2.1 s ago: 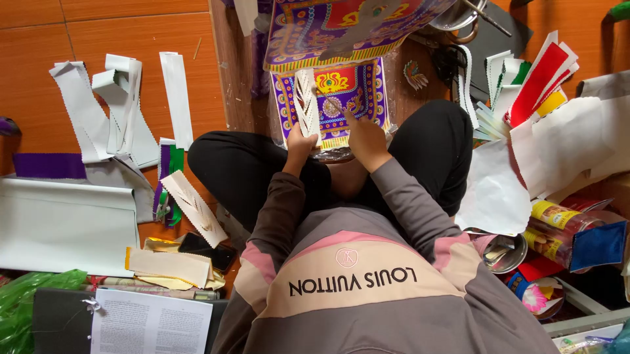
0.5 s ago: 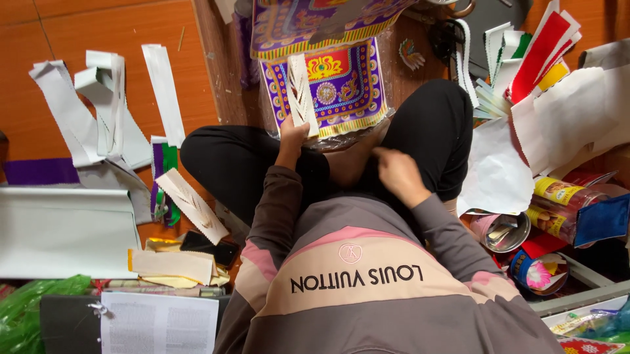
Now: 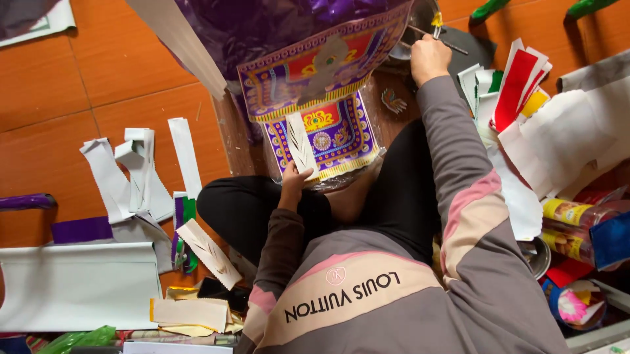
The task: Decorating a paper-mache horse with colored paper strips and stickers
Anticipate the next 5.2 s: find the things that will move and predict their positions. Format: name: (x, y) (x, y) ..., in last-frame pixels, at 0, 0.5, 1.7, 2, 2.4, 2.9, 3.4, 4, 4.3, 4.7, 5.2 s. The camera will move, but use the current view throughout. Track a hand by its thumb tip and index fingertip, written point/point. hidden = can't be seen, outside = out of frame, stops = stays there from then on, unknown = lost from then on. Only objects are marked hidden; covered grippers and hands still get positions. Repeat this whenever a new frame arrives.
wooden glue applicator stick: (417, 30) (363, 142) (301, 147) (310, 172) (307, 152) (315, 188) (306, 162) (320, 176) (414, 78) (405, 44) (402, 65)
left hand: (314, 168)/(305, 157) (295, 162)/(299, 163) (298, 163)/(302, 164) (295, 160)/(298, 158) (300, 166)/(299, 162) (299, 166)/(298, 160) (300, 175)/(290, 154) (299, 175)/(293, 156) (304, 169)/(297, 150) (291, 156)/(286, 141) (300, 160)/(296, 144)
right hand: (421, 54)/(418, 52) (373, 156)/(369, 148) (319, 162)/(311, 152) (336, 192)/(328, 182) (328, 175)/(320, 160) (341, 205)/(334, 197) (332, 181)/(325, 169) (346, 192)/(340, 187) (424, 112)/(422, 101) (421, 67)/(420, 63) (311, 176)/(301, 174)

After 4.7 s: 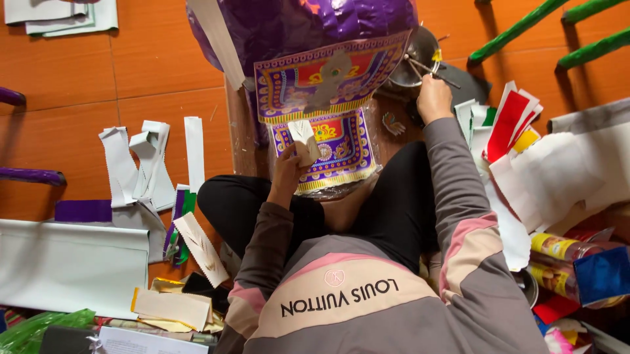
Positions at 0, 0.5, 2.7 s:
yellow fringed paper strip with white back: (303, 141) (312, 140) outside
wooden glue applicator stick: (414, 68) (410, 85) (410, 85)
left hand: (300, 156)/(297, 143) (309, 156)/(306, 142) outside
right hand: (427, 88)/(427, 86) (318, 166)/(310, 162) outside

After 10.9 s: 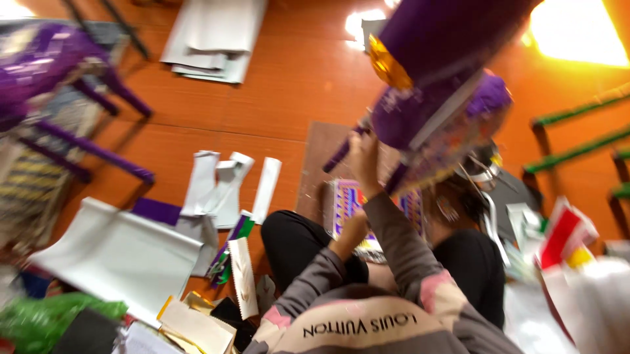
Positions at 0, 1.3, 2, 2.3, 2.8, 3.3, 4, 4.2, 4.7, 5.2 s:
purple paper-mache horse: (438, 98) (385, 117) (400, 126) (403, 128) (401, 126) (391, 119) (383, 112) (383, 112) (385, 115) (385, 119)
wooden glue applicator stick: hidden hidden hidden hidden hidden (451, 169) (449, 168) (483, 171) (513, 98) (500, 106)
left hand: (371, 227)/(371, 224) (297, 214)/(294, 199) (324, 195)/(314, 175) (332, 196)/(321, 179) (341, 187)/(330, 182) (328, 194)/(318, 185) (310, 200)/(309, 199) (312, 192)/(308, 197) (324, 190)/(309, 173) (326, 187)/(319, 174)
right hand: (353, 130)/(363, 122) (399, 184)/(391, 170) (424, 165)/(424, 163) (427, 168)/(438, 156) (426, 155)/(441, 142) (448, 178)/(454, 167) (449, 189)/(450, 182) (474, 201)/(471, 190) (495, 179)/(493, 158) (479, 178)/(477, 160)

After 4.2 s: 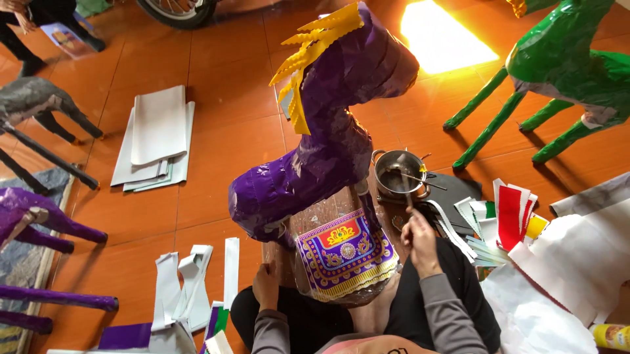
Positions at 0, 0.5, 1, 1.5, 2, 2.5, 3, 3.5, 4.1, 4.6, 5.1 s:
wooden glue applicator stick: (407, 189) (373, 135) (372, 143) (369, 138) (408, 186) (402, 177) (392, 209) (320, 225) (293, 233) (271, 239) (360, 215)
left hand: (275, 261)/(274, 268) (288, 255)/(269, 243) (289, 250)/(280, 240) (290, 249)/(280, 239) (263, 283)/(260, 277) (266, 277)/(265, 275) (267, 267)/(265, 267) (293, 250)/(277, 242) (290, 250)/(277, 241) (292, 255)/(282, 246) (293, 249)/(282, 245)
right hand: (412, 217)/(406, 208) (390, 201)/(381, 185) (382, 203)/(375, 189) (387, 201)/(379, 185) (422, 198)/(422, 199) (411, 189)/(412, 193) (399, 232)/(395, 227) (329, 246)/(329, 242) (376, 236)/(369, 231) (291, 256)/(289, 253) (355, 234)/(356, 230)

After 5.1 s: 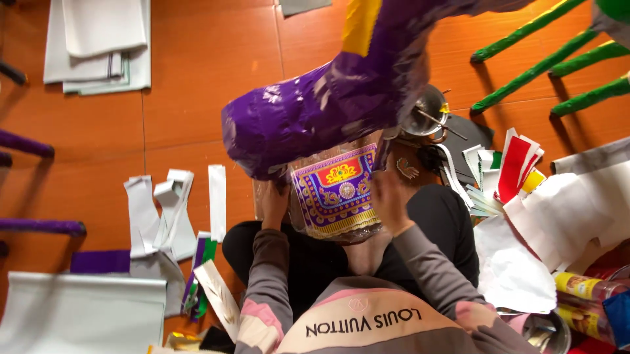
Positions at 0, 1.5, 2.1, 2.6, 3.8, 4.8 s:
purple paper-mache horse: (335, 103) (313, 145) stops
wooden glue applicator stick: (379, 157) (422, 121) (419, 140) hidden (425, 143) hidden
left hand: (291, 184)/(279, 178) (261, 219)/(261, 218) (289, 208)/(286, 209) (316, 229)/(311, 200) (321, 230)/(312, 200) (271, 228)/(269, 220)
right hand: (373, 180)/(374, 175) (438, 139)/(436, 137) (444, 160)/(442, 161) (368, 203)/(361, 196) (374, 197)/(362, 186) (385, 222)/(377, 216)

